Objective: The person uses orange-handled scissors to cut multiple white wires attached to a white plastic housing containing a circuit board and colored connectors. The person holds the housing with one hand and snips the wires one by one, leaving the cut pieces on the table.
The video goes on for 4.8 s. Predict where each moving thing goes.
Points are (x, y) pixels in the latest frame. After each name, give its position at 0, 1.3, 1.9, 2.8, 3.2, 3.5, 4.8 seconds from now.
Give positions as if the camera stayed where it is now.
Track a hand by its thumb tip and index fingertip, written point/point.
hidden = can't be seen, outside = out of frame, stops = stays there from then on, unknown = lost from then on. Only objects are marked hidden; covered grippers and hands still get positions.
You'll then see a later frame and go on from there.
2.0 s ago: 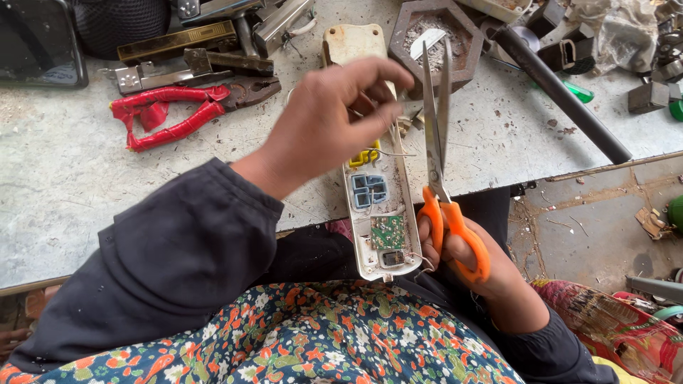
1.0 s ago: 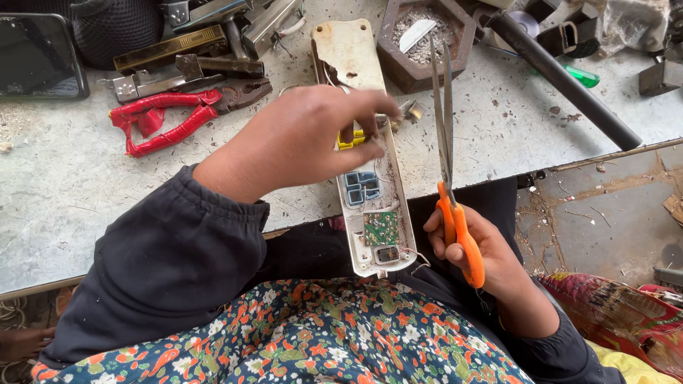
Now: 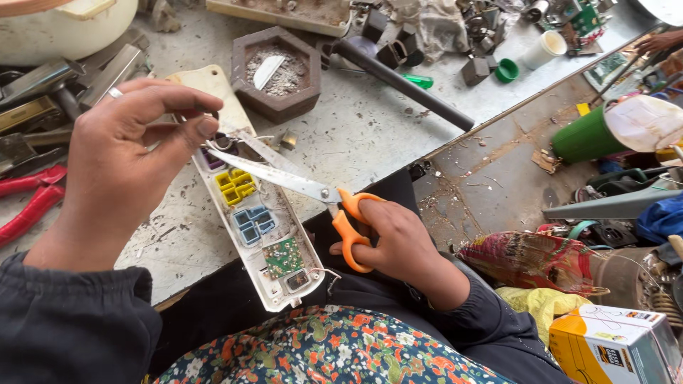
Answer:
orange-handled scissors: (326, 194) (318, 187) (331, 198) (328, 205) (331, 199) (333, 199) (355, 185)
white plastic housing with circuit board: (243, 190) (243, 190) (243, 190) (243, 190) (259, 209) (263, 209) (242, 203)
small metal contact clip: hidden hidden hidden (270, 147) (287, 153) (289, 154) (288, 173)
left hand: (217, 123)/(217, 101) (242, 159)/(238, 135) (258, 160)/(240, 86) (260, 152)/(255, 151) (283, 164)/(279, 159) (282, 164)/(279, 158) (253, 193)/(234, 159)
right hand: (335, 250)/(365, 225) (330, 247)/(364, 223) (340, 250)/(360, 235) (367, 254)/(337, 248) (363, 252)/(332, 233) (356, 254)/(331, 230) (365, 238)/(353, 223)

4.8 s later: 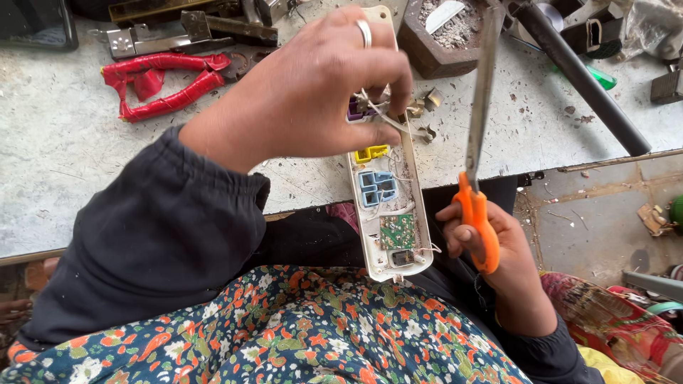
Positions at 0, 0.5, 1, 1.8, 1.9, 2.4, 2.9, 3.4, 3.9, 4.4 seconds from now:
orange-handled scissors: (472, 171) (456, 215) (444, 215) (415, 184) (412, 176) (406, 169) (405, 167) (402, 168) (400, 165) (436, 166)
white plastic housing with circuit board: (378, 151) (378, 151) (378, 151) (378, 151) (378, 151) (372, 149) (367, 153) (365, 151) (360, 150) (328, 122)
left hand: (399, 142)/(403, 99) (379, 142)/(340, 117) (382, 96)/(361, 85) (369, 106)/(364, 93) (370, 109)/(364, 96) (373, 107)/(361, 95) (379, 121)/(371, 108) (382, 120)/(370, 106) (381, 118)/(371, 104) (399, 103)/(391, 79)
right hand: (461, 230)/(449, 209) (465, 276)/(467, 245) (486, 293)/(440, 258) (438, 253)/(417, 233) (444, 250)/(414, 231) (422, 235)/(407, 228) (449, 239)/(399, 229) (432, 232)/(395, 229) (432, 227)/(401, 231) (469, 248)/(417, 225)

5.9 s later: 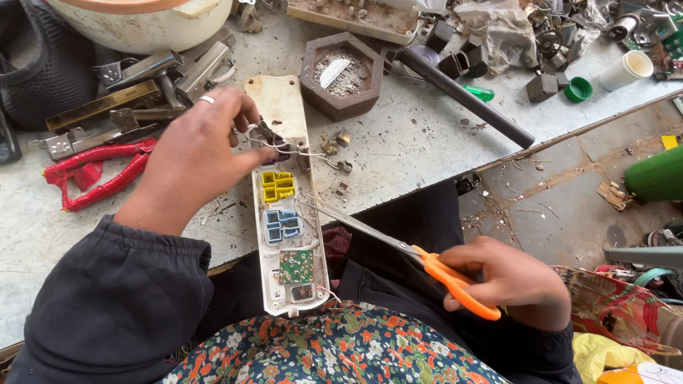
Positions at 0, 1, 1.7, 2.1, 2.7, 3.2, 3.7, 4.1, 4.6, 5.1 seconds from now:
orange-handled scissors: (411, 252) (422, 205) (403, 222) (363, 221) (325, 212) (330, 207) (330, 203) (328, 199) (329, 200) (324, 194)
small metal contact clip with wire stub: hidden (228, 105) (241, 104) (233, 105) (242, 114) (240, 110) (253, 115) (239, 94) (238, 101) (237, 108)
left hand: (274, 152)/(246, 119) (236, 116)/(214, 78) (235, 104)/(222, 94) (238, 107)/(232, 89) (236, 117)/(229, 106) (231, 111)/(225, 97) (246, 111)/(244, 98) (230, 92)/(223, 81) (235, 113)/(230, 96) (230, 108)/(231, 90)
right hand: (446, 309)/(448, 284) (447, 259)/(436, 251) (428, 281)/(417, 257) (406, 281)/(375, 266) (372, 254)/(344, 263) (387, 248)/(352, 261) (404, 226)/(358, 261) (392, 226)/(352, 266) (393, 224)/(347, 258) (395, 217)/(348, 256)

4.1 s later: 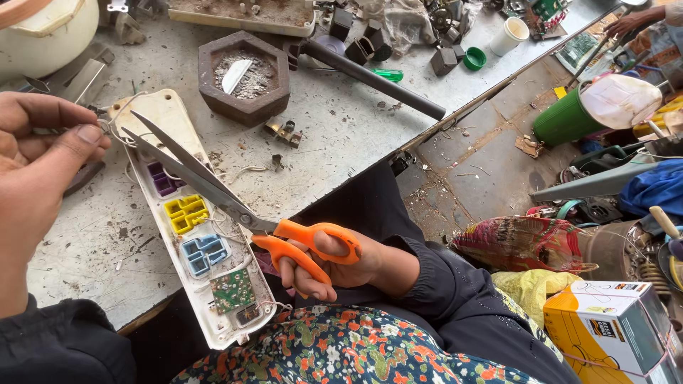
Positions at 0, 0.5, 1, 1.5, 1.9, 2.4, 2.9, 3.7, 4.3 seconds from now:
orange-handled scissors: (246, 219) (248, 220) (242, 213) (231, 218) (215, 208) (215, 210) (211, 206) (220, 212) (217, 206)
white plastic housing with circuit board: (194, 217) (194, 217) (194, 217) (194, 217) (186, 231) (187, 232) (184, 239) (187, 250) (183, 246)
small metal contact clip with wire stub: (107, 126) (111, 132) (116, 139) (133, 149) (161, 161) (159, 159) (168, 162) (183, 172) (190, 171)
left hand: (92, 126)/(81, 114) (106, 148)/(92, 131) (95, 145)/(90, 123) (122, 156)/(109, 141) (149, 171)/(142, 157) (152, 168)/(142, 154) (165, 173)/(153, 158) (184, 186)/(167, 169) (175, 179)/(181, 165)
right hand: (319, 230)/(291, 280) (319, 228)/(284, 273) (320, 221)/(285, 271) (303, 238)/(272, 273) (287, 224)/(255, 269) (276, 237)/(256, 269) (273, 221)/(249, 263) (267, 252)/(259, 270) (292, 204)/(255, 269)

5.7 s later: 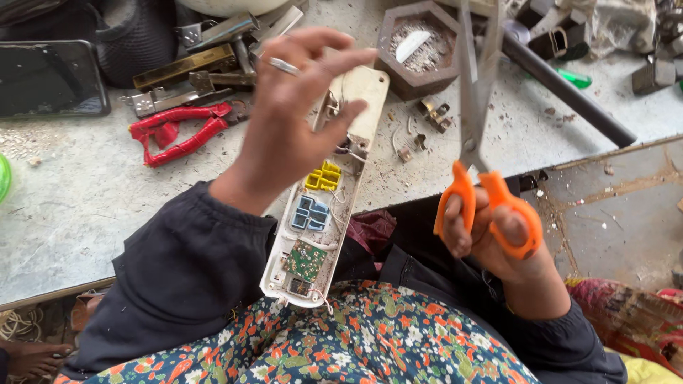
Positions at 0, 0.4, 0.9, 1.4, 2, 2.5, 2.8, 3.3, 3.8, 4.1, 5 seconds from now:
orange-handled scissors: (470, 147) (437, 187) (433, 191) (393, 186) (371, 170) (355, 156) (353, 157) (359, 159) (354, 152) (356, 152) (361, 159)
small dark metal contact clip: hidden hidden (320, 81) (309, 79) (322, 99) (326, 107) (320, 108) (325, 102) (330, 108) (332, 103) (336, 101)
left hand: (363, 107)/(365, 56) (350, 137)/(337, 79) (313, 80)/(314, 54) (302, 80)/(309, 58) (318, 103)/(313, 89) (320, 112)/(317, 97) (317, 112)/(318, 97) (325, 111)/(314, 96) (327, 117)/(318, 102) (330, 115)/(318, 100) (334, 106)/(327, 96)
right hand: (516, 211)/(451, 210) (493, 249)/(438, 245) (438, 258)/(437, 233) (461, 239)/(414, 250) (423, 210)/(390, 231) (423, 183)/(372, 220) (400, 192)/(374, 218) (411, 197)/(372, 221) (420, 177)/(367, 218) (404, 188)/(367, 215) (403, 209)/(387, 227)

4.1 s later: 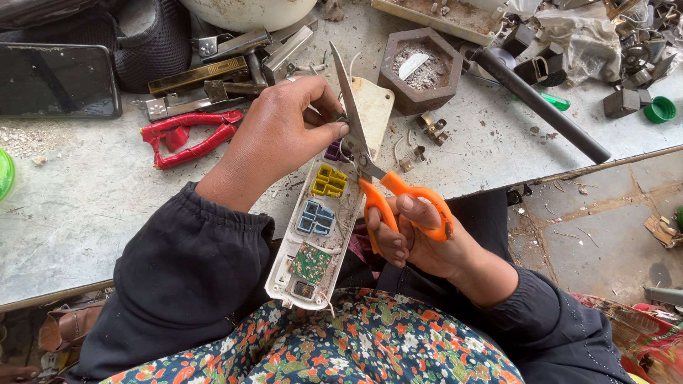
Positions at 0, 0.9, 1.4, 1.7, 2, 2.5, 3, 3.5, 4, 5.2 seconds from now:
orange-handled scissors: (364, 162) (368, 170) (439, 131) (446, 124) (493, 113) (530, 121) (534, 121) (533, 120) (536, 123) (528, 126)
white plastic housing with circuit board: (334, 188) (336, 194) (336, 200) (336, 200) (336, 200) (336, 200) (314, 155) (312, 153) stops
small dark metal contact clip: (344, 118) (349, 116) (393, 167) (406, 170) (449, 167) (440, 181) stops
small brass contact clip: (363, 172) (363, 172) (363, 172) (363, 172) (363, 172) (363, 172) (363, 172) (344, 130) (361, 147) (418, 128)
left hand: (342, 129)/(332, 115) (348, 120)/(341, 111) (385, 174)/(396, 159) (381, 170)/(398, 143) (346, 153)/(368, 139) (354, 186)/(352, 173) (326, 106)/(328, 87) (332, 134)/(329, 128) (350, 146)/(351, 137) (309, 111)/(297, 98)
right hand: (409, 195)/(372, 221) (407, 214)/(390, 233) (405, 190)/(411, 160) (418, 176)/(421, 160) (456, 166)/(468, 154) (478, 164)/(493, 152) (478, 164)/(491, 154) (480, 163)/(493, 152) (483, 167)/(500, 152) (478, 166)/(488, 155)

